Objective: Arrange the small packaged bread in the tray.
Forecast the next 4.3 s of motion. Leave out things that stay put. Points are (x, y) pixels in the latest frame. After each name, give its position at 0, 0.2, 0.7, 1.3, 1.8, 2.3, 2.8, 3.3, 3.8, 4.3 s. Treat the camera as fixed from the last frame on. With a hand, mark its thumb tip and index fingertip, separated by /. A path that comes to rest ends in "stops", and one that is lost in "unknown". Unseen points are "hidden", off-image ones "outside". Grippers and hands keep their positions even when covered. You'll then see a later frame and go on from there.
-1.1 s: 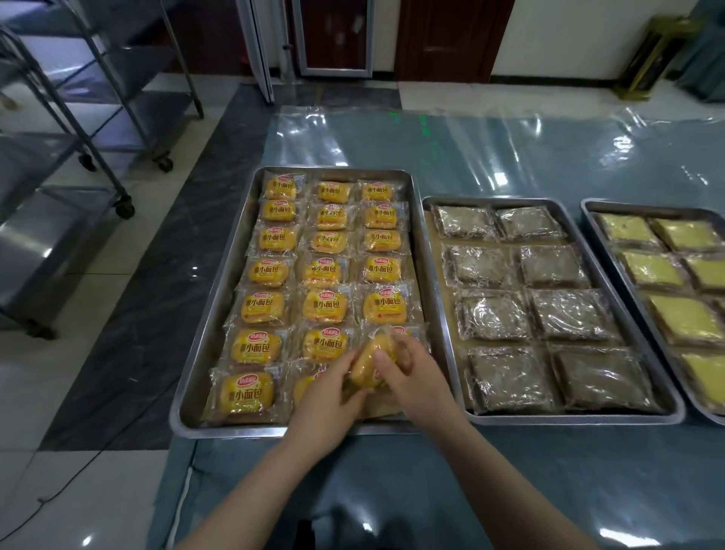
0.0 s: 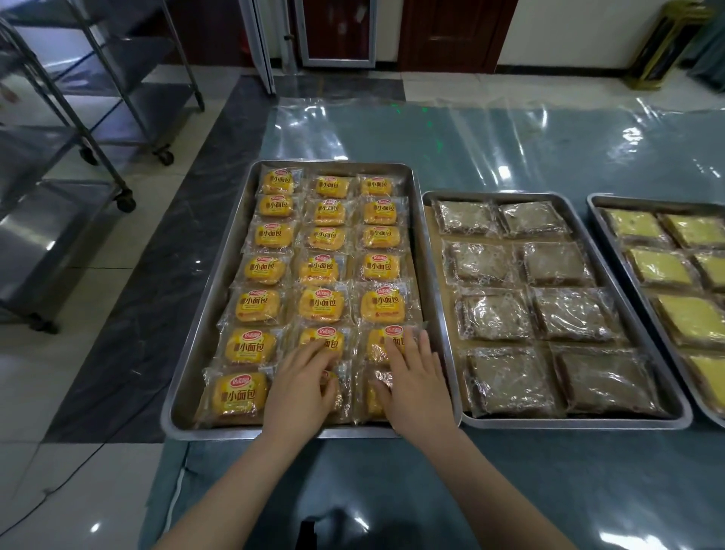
left hand: (334, 375)/(338, 346) (348, 380)/(336, 328) (350, 384)/(342, 328) (355, 387)/(341, 327) (348, 357)/(334, 310) (357, 326)/(351, 292) (353, 296)/(346, 266) (355, 290)/(339, 259) (353, 286)/(343, 253) (348, 260)/(337, 232)
right hand: (375, 372)/(387, 330) (367, 384)/(378, 335) (357, 379)/(369, 321) (354, 386)/(355, 336) (366, 336)/(372, 293) (364, 319)/(369, 288) (360, 280)/(359, 258) (358, 292)/(366, 259) (359, 276)/(370, 245) (356, 259)/(360, 229)

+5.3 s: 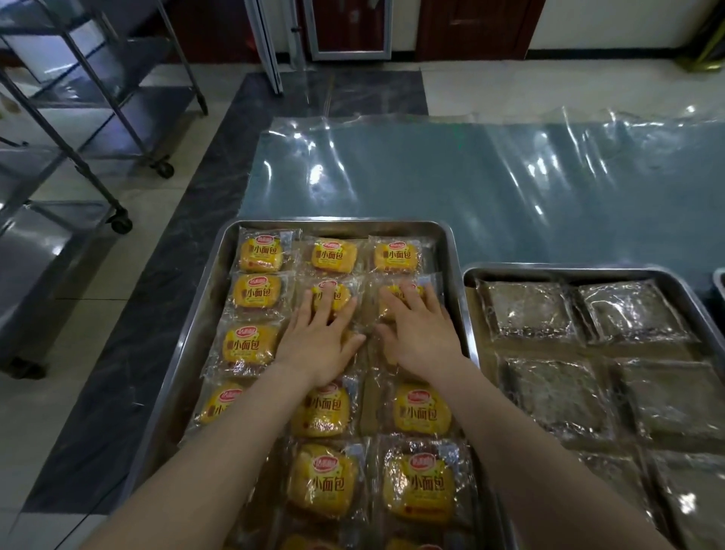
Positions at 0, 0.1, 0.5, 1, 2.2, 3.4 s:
left hand: (363, 332)/(355, 291) (365, 335)/(355, 292) (354, 326)/(342, 280) (280, 318)/(260, 277) (222, 503)/(180, 441) outside
right hand: (377, 320)/(381, 281) (376, 323)/(383, 285) (367, 315)/(375, 271) (334, 299)/(344, 260) (267, 466)/(266, 410) outside/(212, 525)

